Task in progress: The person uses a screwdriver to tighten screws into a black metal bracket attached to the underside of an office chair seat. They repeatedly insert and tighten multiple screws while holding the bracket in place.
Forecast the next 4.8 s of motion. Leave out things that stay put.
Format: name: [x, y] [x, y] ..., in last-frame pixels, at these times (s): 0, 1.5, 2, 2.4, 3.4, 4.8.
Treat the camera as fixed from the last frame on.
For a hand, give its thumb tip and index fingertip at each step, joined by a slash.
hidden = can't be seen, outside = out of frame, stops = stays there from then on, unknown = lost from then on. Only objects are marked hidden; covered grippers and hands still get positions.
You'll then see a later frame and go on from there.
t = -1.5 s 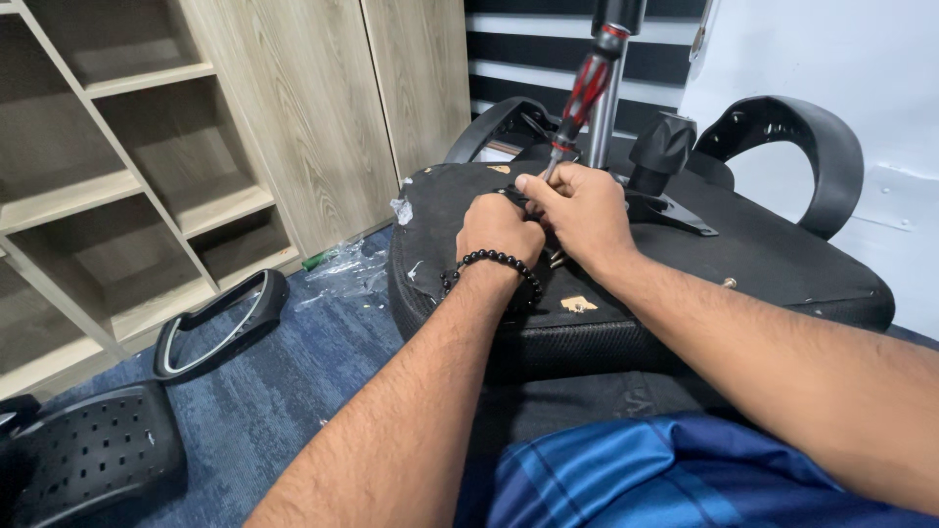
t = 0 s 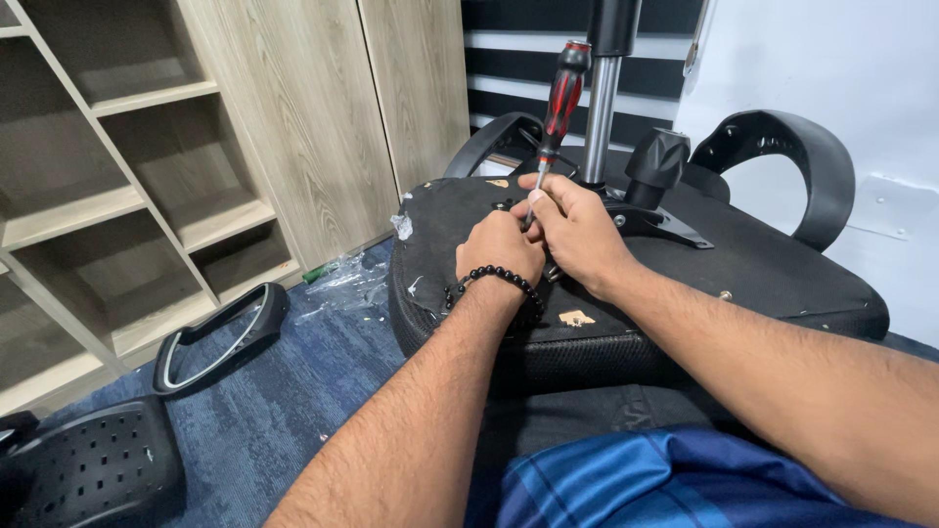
red and black screwdriver: [553, 135] [557, 141] [549, 140] [575, 149] [579, 148] [543, 139]
left hand: [538, 234]/[526, 240] [528, 237]/[524, 239] [532, 235]/[513, 228] [535, 243]/[520, 240] [536, 228]/[525, 232] [530, 236]/[506, 219]
right hand: [532, 194]/[517, 185] [541, 190]/[525, 187] [532, 193]/[526, 205] [536, 194]/[519, 193] [528, 191]/[521, 216] [525, 201]/[524, 209]

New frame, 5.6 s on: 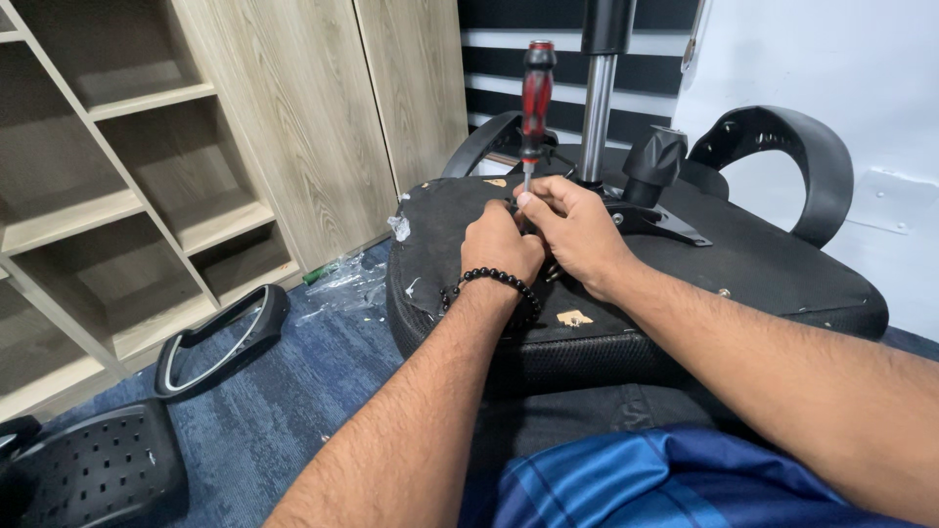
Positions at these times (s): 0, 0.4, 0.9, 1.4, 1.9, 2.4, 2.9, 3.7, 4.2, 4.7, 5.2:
red and black screwdriver: [531, 136] [556, 141] [552, 139] [539, 143] [540, 141] [542, 139] [528, 141] [552, 141] [564, 142] [569, 144] [544, 139]
right hand: [524, 198]/[513, 197] [523, 201]/[526, 204] [528, 194]/[521, 205] [521, 199]/[513, 202] [524, 198]/[512, 196] [530, 200]/[516, 200] [517, 204]/[515, 207] [532, 193]/[530, 201] [539, 192]/[527, 187] [536, 193]/[531, 205] [524, 196]/[526, 199]

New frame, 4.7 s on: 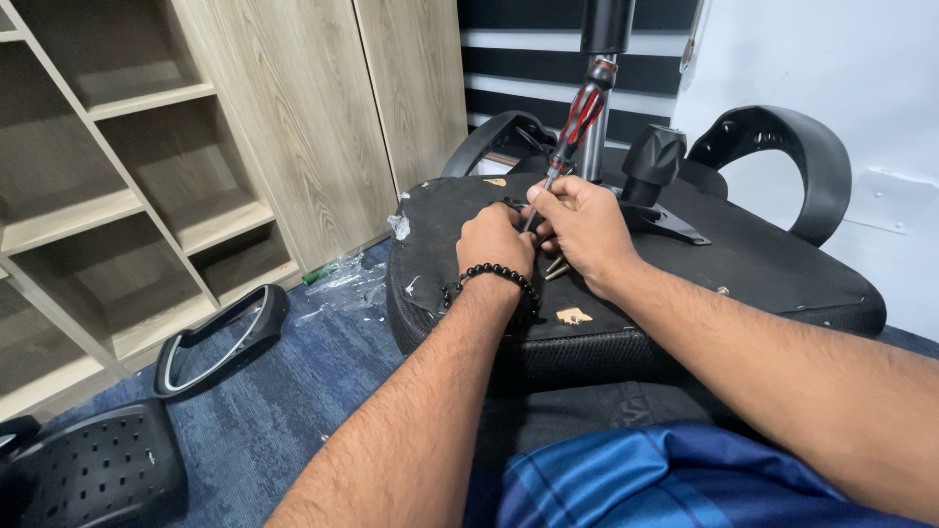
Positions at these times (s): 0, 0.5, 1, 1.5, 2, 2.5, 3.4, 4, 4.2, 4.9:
red and black screwdriver: [568, 144] [543, 139] [550, 141] [547, 142] [550, 140] [546, 142] [577, 153] [546, 144] [546, 144] [534, 145]
right hand: [535, 192]/[531, 204] [524, 195]/[526, 198] [529, 195]/[516, 190] [523, 199]/[524, 207] [527, 197]/[514, 201] [534, 197]/[519, 192] [531, 199]/[520, 196] [522, 197]/[511, 217] [521, 200]/[519, 219] [523, 203]/[513, 204]

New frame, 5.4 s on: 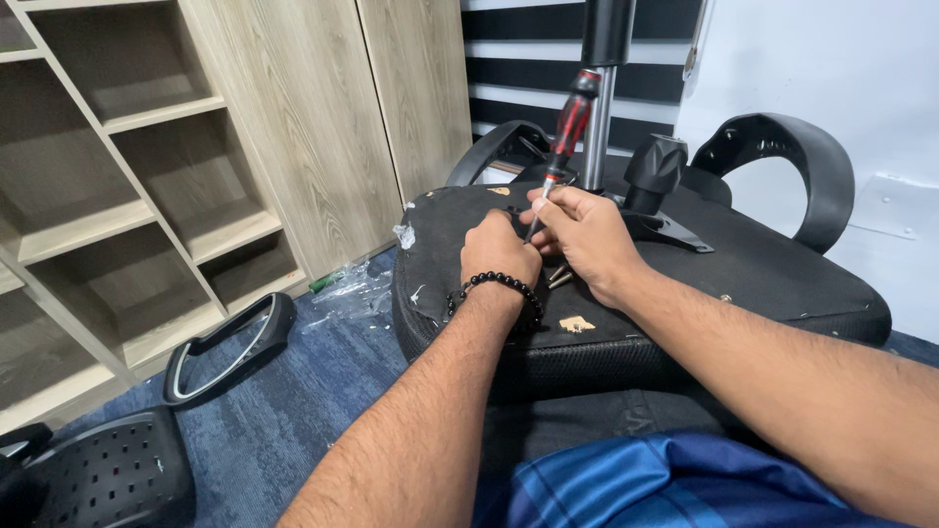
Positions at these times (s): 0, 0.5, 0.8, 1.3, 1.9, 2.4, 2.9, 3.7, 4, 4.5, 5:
red and black screwdriver: [560, 155] [555, 155] [553, 154] [545, 152] [551, 153] [541, 150] [542, 155] [552, 157] [548, 159] [554, 158] [559, 157]
left hand: [531, 245]/[510, 226] [531, 246]/[505, 230] [540, 248]/[514, 227] [530, 241]/[503, 225] [536, 244]/[495, 215] [536, 239]/[506, 219] [528, 246]/[501, 216] [535, 244]/[504, 216] [523, 240]/[513, 226] [536, 244]/[519, 234] [532, 229]/[529, 238]

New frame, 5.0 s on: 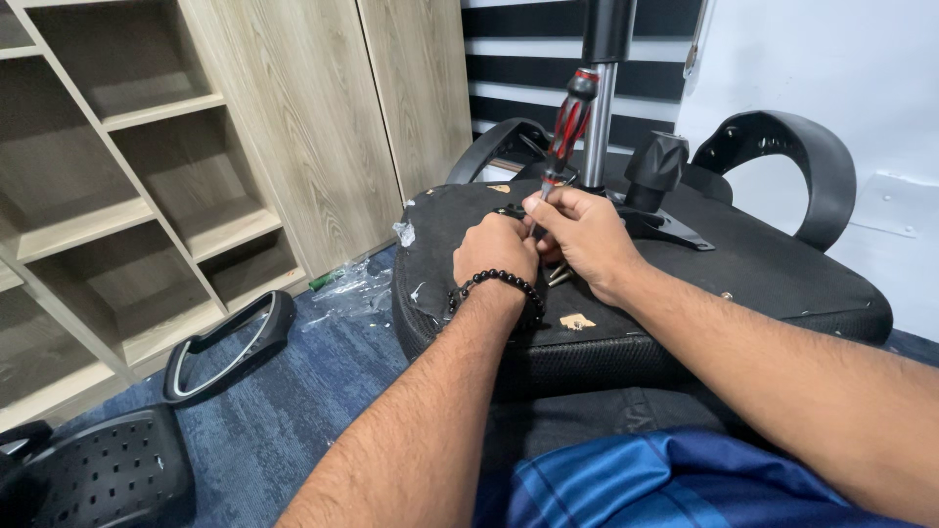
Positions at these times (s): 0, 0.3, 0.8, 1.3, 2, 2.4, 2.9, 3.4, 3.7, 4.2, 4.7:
left hand: [532, 228]/[529, 236] [536, 235]/[519, 233] [533, 229]/[524, 231] [536, 242]/[529, 236] stops

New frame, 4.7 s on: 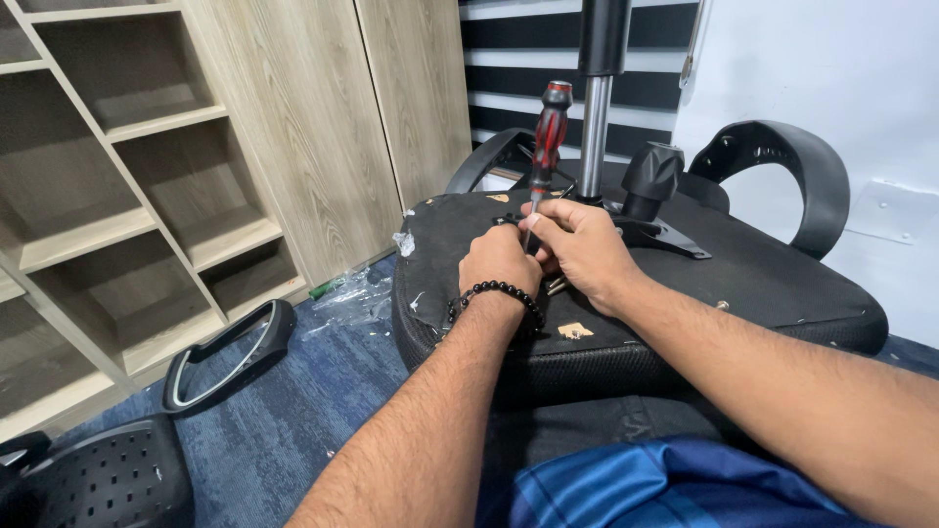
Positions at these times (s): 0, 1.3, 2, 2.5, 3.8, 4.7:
right hand: [530, 218]/[519, 214] [531, 218]/[531, 227] [530, 217]/[530, 222] [537, 217]/[521, 213] [532, 218]/[535, 225] [530, 215]/[521, 228]

